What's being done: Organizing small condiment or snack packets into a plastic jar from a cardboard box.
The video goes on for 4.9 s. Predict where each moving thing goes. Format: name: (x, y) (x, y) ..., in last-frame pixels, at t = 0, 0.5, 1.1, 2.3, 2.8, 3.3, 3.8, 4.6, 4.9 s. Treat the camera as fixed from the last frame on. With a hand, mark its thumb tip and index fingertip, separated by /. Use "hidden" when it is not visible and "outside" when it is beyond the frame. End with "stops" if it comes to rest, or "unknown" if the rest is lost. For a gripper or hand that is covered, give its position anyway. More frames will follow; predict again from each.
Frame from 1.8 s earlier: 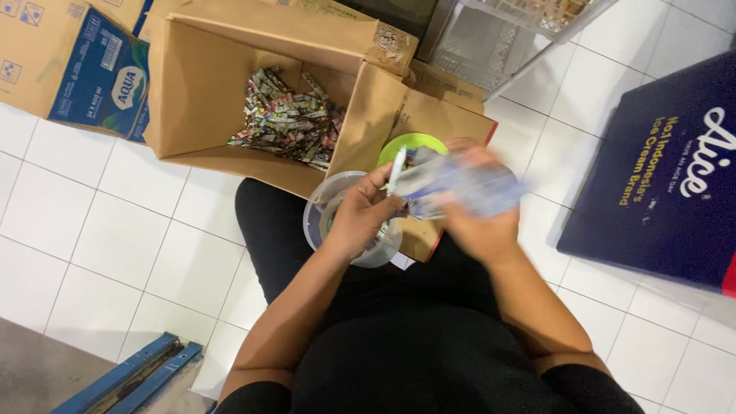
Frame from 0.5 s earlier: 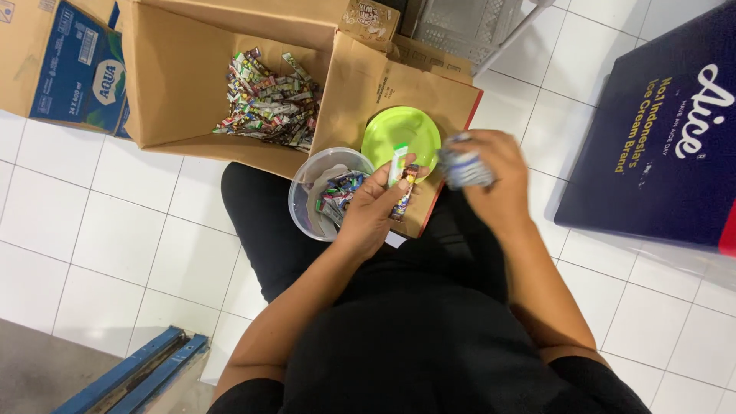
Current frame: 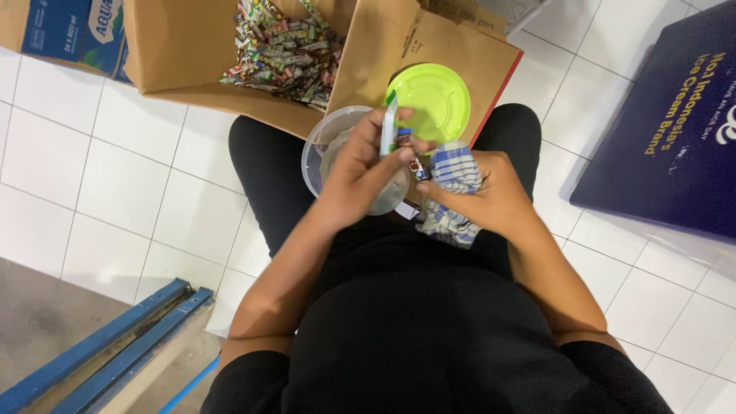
blue and white checked cloth: (452, 193) (532, 157) (536, 155) (448, 156) (539, 116) (460, 98) (414, 100) stops
clear plastic jar: (351, 161) (351, 161) (351, 161) (351, 161) (351, 161) (351, 161) (363, 202) (244, 276) (292, 248)
bunch of green-white and dark packets: (398, 136) (369, 152) hidden hidden hidden hidden hidden hidden hidden
left hand: (402, 151)/(402, 126) (361, 174)/(357, 159) (382, 176)/(372, 166) (409, 159)/(407, 164) (401, 190)/(394, 187) (360, 169)/(344, 138) (353, 208)/(334, 165) (251, 223)/(329, 187) (293, 182)/(342, 186)
right hand: (424, 190)/(434, 181) (508, 142)/(516, 139) (517, 136)/(523, 134) (421, 155)/(421, 134) (519, 100)/(525, 92) (444, 106)/(475, 68) (407, 145)/(402, 136) (342, 206)/(330, 181) (309, 287)/(296, 292)

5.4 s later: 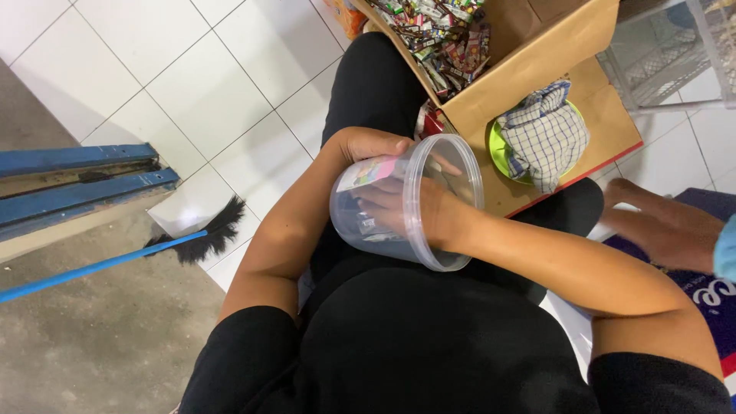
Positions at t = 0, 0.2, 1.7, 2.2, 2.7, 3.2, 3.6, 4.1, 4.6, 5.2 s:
blue and white checked cloth: (544, 136) (544, 136) (544, 136) (544, 136) (522, 146) (611, 146) (622, 147) (616, 160) (643, 151) (592, 112)
clear plastic jar: (406, 202) (404, 208) (466, 165) (466, 163) (466, 158) (461, 160) (461, 161) (449, 172) stops
left hand: (401, 144)/(446, 175) (391, 152)/(433, 172) (443, 216)/(439, 125) (444, 217)/(437, 122) (446, 215)/(436, 118) (447, 213)/(436, 119) (441, 208)/(433, 108) (425, 51)/(432, 41) (430, 65)/(430, 59) (503, 103)/(525, 71)
right hand: (383, 222)/(367, 210) (397, 223)/(374, 212) (530, 159)/(497, 161) (543, 174)/(497, 168) (535, 157)/(545, 149) (648, 182)/(654, 170) (689, 172)/(679, 149) (665, 174)/(681, 152) (691, 168)/(699, 145) (589, 156)/(639, 141)

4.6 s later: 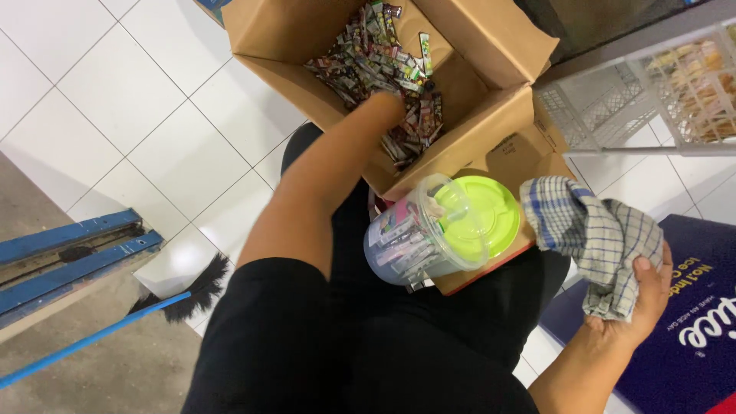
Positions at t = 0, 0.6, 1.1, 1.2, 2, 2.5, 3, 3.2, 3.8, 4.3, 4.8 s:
blue and white checked cloth: (596, 236) (531, 236) (549, 304) (509, 284) (503, 223) (503, 223) (484, 202) (496, 202) (644, 264) (604, 272) (442, 295)
clear plastic jar: (421, 233) (421, 233) (421, 233) (421, 233) (421, 233) (406, 259) (393, 272) (379, 303) stops
white packet with green tip: hidden (459, 181) (476, 249) (472, 253) (440, 280) (426, 237) hidden hidden hidden hidden hidden
dark packet with blue tip: hidden hidden hidden hidden hidden hidden hidden hidden hidden (418, 150) (417, 233)
left hand: (391, 120)/(391, 113) (439, 224)/(459, 192) (461, 282)/(485, 254) (464, 262)/(492, 249) (433, 285)/(416, 265) (370, 312)/(373, 240) (370, 305)/(369, 230) (363, 222)/(357, 190) (410, 132)/(411, 122) (423, 159)/(422, 140) (406, 245)/(423, 223)
right hand: (641, 264)/(649, 233) (530, 278)/(577, 269) (521, 334)/(558, 331) (471, 328)/(494, 315) (446, 289)/(446, 268) (442, 233)/(437, 224) (480, 182)/(508, 155) (493, 202)/(517, 167) (679, 269)/(685, 237) (647, 272)/(656, 245) (457, 272)/(469, 237)

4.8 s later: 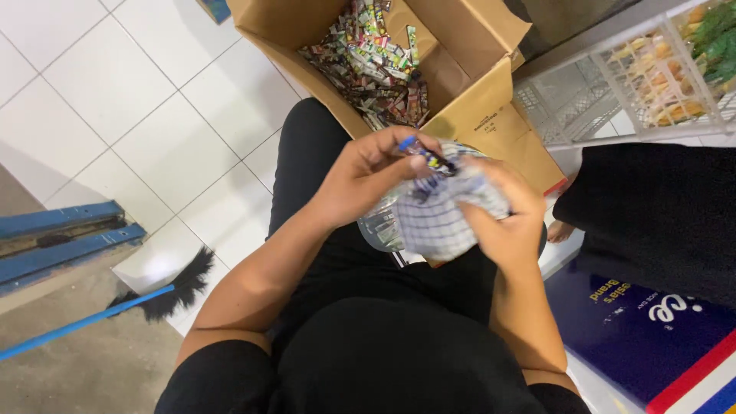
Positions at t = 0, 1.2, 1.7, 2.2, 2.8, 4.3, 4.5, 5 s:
blue and white checked cloth: (449, 209) (496, 155) (496, 155) (496, 155) (496, 155) (560, 184) (559, 190) (583, 211)
clear plastic jar: (385, 224) (413, 204) (412, 208) (412, 209) (410, 211) (397, 222) stops
dark packet with blue tip: (427, 156) (514, 203) (476, 174) (463, 174) hidden hidden hidden hidden
left hand: (418, 165)/(431, 149) (396, 199)/(394, 167) (386, 234)/(387, 177) (385, 244)/(390, 176) (385, 243)/(391, 176) (407, 118)/(411, 116) (395, 116)/(397, 115) (380, 92)/(373, 88)
right hand: (459, 201)/(469, 164) (520, 192)/(519, 183) (476, 174)/(466, 160) (476, 184)/(471, 172) (414, 212)/(408, 203) (571, 197)/(584, 183) (569, 200)/(584, 189) (591, 222)/(608, 211)

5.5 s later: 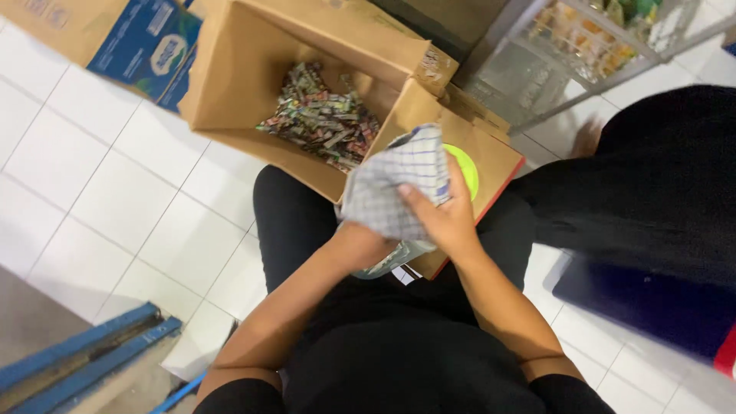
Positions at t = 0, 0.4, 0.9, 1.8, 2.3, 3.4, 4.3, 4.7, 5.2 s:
blue and white checked cloth: (397, 184) (441, 137) (363, 150) (457, 155) (457, 155) (460, 148) (558, 182) stops
clear plastic jar: (389, 255) (389, 255) (389, 255) (389, 255) (399, 217) (385, 221) (404, 197) stops
dark brown packet: (360, 140) (379, 192) (352, 208) (359, 206) (420, 196) hidden hidden hidden hidden
white and green stick packet: hidden hidden hidden hidden hidden hidden hidden (331, 119) (304, 84)
left hand: (409, 222)/(413, 198) (374, 215)/(377, 215) (348, 215)/(348, 215) (342, 228)/(342, 223) (364, 275)/(350, 203) (367, 273)/(354, 197) (357, 140)/(359, 137) (323, 140)/(317, 138) (327, 102)/(329, 97)
right hand: (403, 190)/(424, 149) (449, 144)/(465, 115) (376, 179)/(388, 139) (384, 202)/(375, 189) (418, 205)/(413, 199) (438, 171)/(471, 112) (560, 184)/(576, 172) stops

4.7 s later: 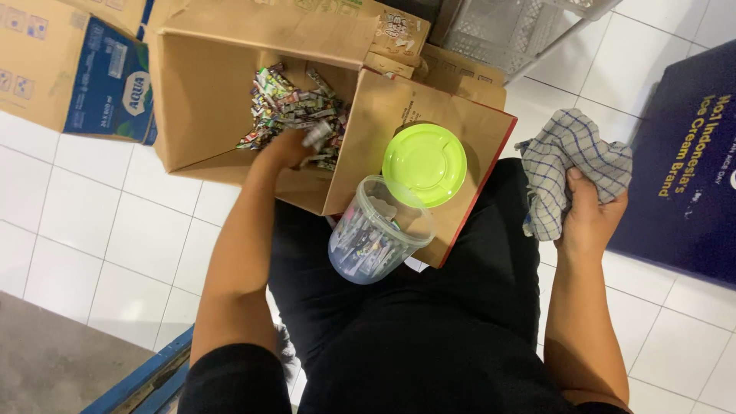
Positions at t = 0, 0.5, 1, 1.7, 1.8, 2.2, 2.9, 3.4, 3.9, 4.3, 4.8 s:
blue and white checked cloth: (572, 168) (565, 179) (435, 215) (474, 246) (467, 249) (448, 238) (467, 166) (451, 149) (451, 149) (451, 149) (442, 147)
white and green stick packet: (315, 136) (263, 126) (315, 160) (412, 223) (420, 217) (381, 190) (346, 178) (339, 194) (288, 199) (319, 198) (371, 194)
brown and white stick packet: hidden (294, 150) (346, 172) (447, 215) (437, 219) (415, 203) (395, 204) (424, 205) hidden hidden hidden
left hand: (313, 159)/(307, 158) (291, 137)/(293, 130) (415, 231)/(426, 215) (437, 238)/(447, 199) (437, 235)/(447, 208) (410, 204)/(414, 188) (375, 186)/(378, 170) (366, 195)/(374, 181) (289, 204)/(301, 194) (317, 209)/(323, 200) (363, 218)/(369, 193)
right hand: (574, 172)/(590, 158) (568, 184)/(581, 168) (422, 223)/(436, 190) (468, 245)/(471, 221) (461, 244)/(460, 222) (446, 254)/(459, 223) (453, 175)/(481, 141) (422, 198)/(427, 156) (367, 210)/(377, 197) (373, 222)/(379, 204) (453, 164)/(455, 137)

